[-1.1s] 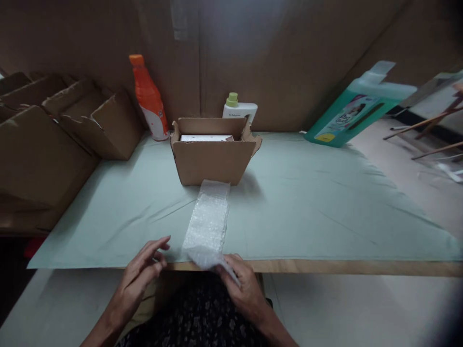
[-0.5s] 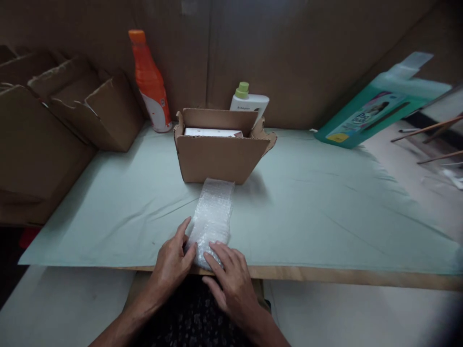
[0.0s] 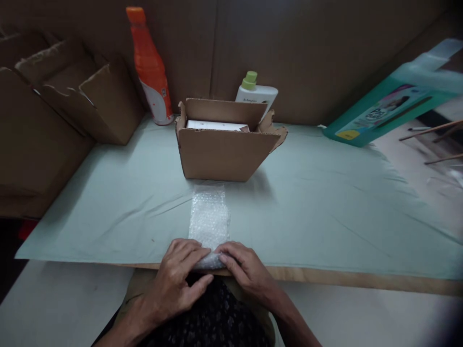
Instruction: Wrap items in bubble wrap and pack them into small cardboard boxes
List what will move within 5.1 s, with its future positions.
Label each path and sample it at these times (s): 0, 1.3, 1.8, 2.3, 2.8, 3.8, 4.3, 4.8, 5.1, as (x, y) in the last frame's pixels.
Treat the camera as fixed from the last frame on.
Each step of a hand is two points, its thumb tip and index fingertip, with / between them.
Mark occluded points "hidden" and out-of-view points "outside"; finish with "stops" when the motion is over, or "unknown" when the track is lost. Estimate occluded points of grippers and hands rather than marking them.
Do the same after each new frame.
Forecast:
bubble wrap strip: (210, 229) (205, 223) (211, 253) (262, 188) (275, 124) (259, 135) (265, 128) (265, 128) (263, 135)
left hand: (206, 268)/(212, 254) (196, 227)/(192, 212) (208, 257)/(203, 222) (203, 176)/(208, 141) (200, 143)/(207, 141) (202, 140)/(211, 130) unknown
right hand: (221, 255)/(213, 259) (212, 239)/(206, 229) (211, 263)/(215, 220) (271, 187)/(272, 165) (281, 119)/(289, 117) (260, 137)/(265, 142) (315, 117)/(309, 132) (279, 161)/(279, 148) (256, 161)/(258, 156)

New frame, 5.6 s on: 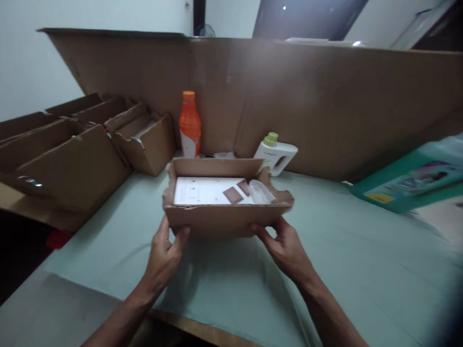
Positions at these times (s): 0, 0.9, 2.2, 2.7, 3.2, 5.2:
small open cardboard box with white carton: (223, 204) (106, 182) stops
bubble wrap strip: (260, 192) (130, 152) (125, 149) (119, 138) (109, 121) (227, 148)
left hand: (188, 225)/(184, 212) (120, 220)/(84, 208) (122, 155)/(129, 147) (131, 152)/(127, 148) (86, 107)/(89, 114) (65, 153)/(63, 155)
right hand: (254, 224)/(256, 221) (150, 177)/(151, 162) unknown

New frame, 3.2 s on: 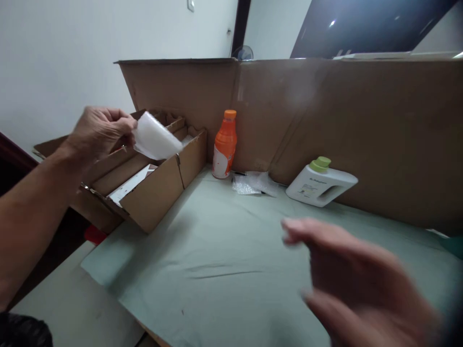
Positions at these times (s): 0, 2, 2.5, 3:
bubble wrap strip: (156, 138) (266, 172) (262, 170) (262, 170)
left hand: (141, 127)/(142, 133) (115, 162)/(113, 163) (128, 159)/(126, 158) (122, 126)/(120, 124)
right hand: (271, 257)/(292, 198) (265, 184)/(267, 182) (251, 201)/(251, 201) (243, 202)/(243, 197)

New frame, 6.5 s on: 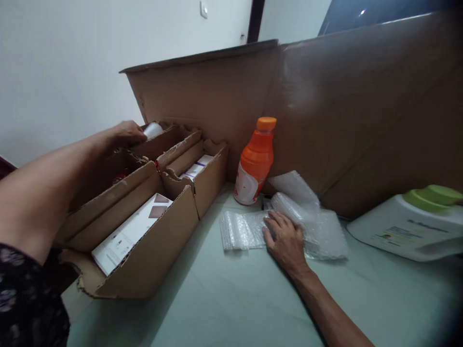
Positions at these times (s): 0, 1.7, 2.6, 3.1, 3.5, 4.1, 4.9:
bubble wrap strip: (297, 194) (297, 194) (297, 194) (297, 194) (309, 203) (326, 232) (304, 215)
bubble wrap strip: (246, 230) (246, 230) (246, 230) (246, 230) (270, 223) (277, 210) (263, 224)
bubble wrap strip: (153, 131) (280, 206) (289, 227) (294, 228) (300, 224) (331, 245) (303, 235)
bubble wrap strip: hidden hidden (249, 179) (267, 225) (280, 218) (292, 220) hidden
right hand: (265, 225)/(262, 219) (285, 215)/(293, 205) (322, 236)/(320, 225) (291, 263)/(292, 236) (298, 244)/(300, 230) (362, 245)/(356, 233) (307, 236)/(310, 217)

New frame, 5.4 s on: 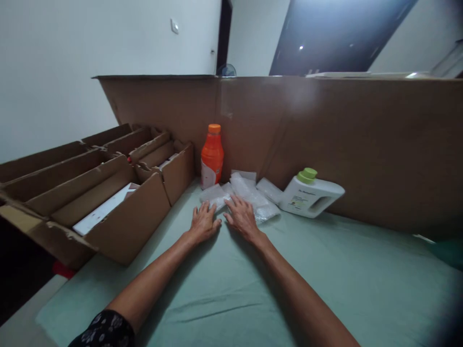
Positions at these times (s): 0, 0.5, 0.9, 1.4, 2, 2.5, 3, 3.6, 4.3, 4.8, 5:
small open cardboard box with white carton: (116, 212) (111, 215) (205, 288) (229, 304) (296, 281) (309, 263) (303, 260) (295, 254) (305, 279) (304, 263) (304, 272)
bubble wrap strip: (213, 197) (213, 197) (213, 197) (213, 197) (213, 197) (213, 197) (214, 199) (188, 290) outside outside outside
left hand: (217, 222)/(215, 206) (123, 325)/(133, 309) (126, 307)/(115, 270) (186, 292)/(178, 258) (235, 289)/(233, 262) (239, 277)/(242, 249) (210, 197)/(206, 185) (169, 295)/(174, 290) outside (253, 266)/(245, 239) (251, 280)/(241, 249)
right hand: (225, 213)/(222, 202) (129, 218)/(119, 216) (241, 258)/(223, 260) outside/(305, 327) (323, 334)/(320, 309) (319, 308)/(321, 297) (317, 309)/(317, 295) (318, 310)/(317, 288) outside (331, 315)/(324, 280) (332, 312)/(324, 294)

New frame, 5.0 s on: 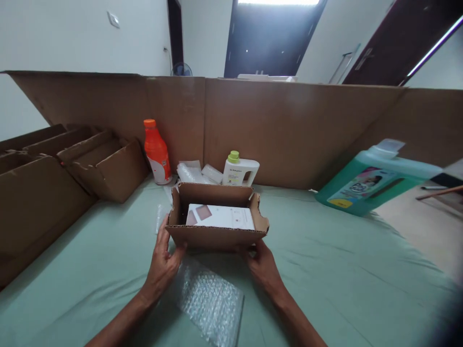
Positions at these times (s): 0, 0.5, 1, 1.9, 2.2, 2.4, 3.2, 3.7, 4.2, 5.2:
bubble wrap strip: (207, 299) (207, 299) outside (166, 329) (166, 329) (166, 329) (177, 327) (172, 311) (169, 307) (196, 301)
bubble wrap strip: (163, 217) (163, 217) (163, 217) (155, 228) (161, 282) (189, 309) (182, 315) (177, 300) (172, 300) (196, 296)
left hand: (183, 238)/(178, 218) (167, 252)/(173, 229) (153, 320)/(153, 323) (138, 229)/(147, 220) (120, 290)/(141, 277) (166, 327)/(183, 304) (141, 297)/(165, 291) (139, 288)/(162, 283) (130, 297)/(149, 274) (174, 318)/(182, 280)
right hand: (238, 244)/(239, 236) (226, 285)/(230, 274) outside (166, 243)/(160, 234) (191, 324)/(185, 298) outside/(232, 340) outside/(218, 343) outside/(203, 321) (205, 321)/(203, 302) (188, 312)/(185, 282)

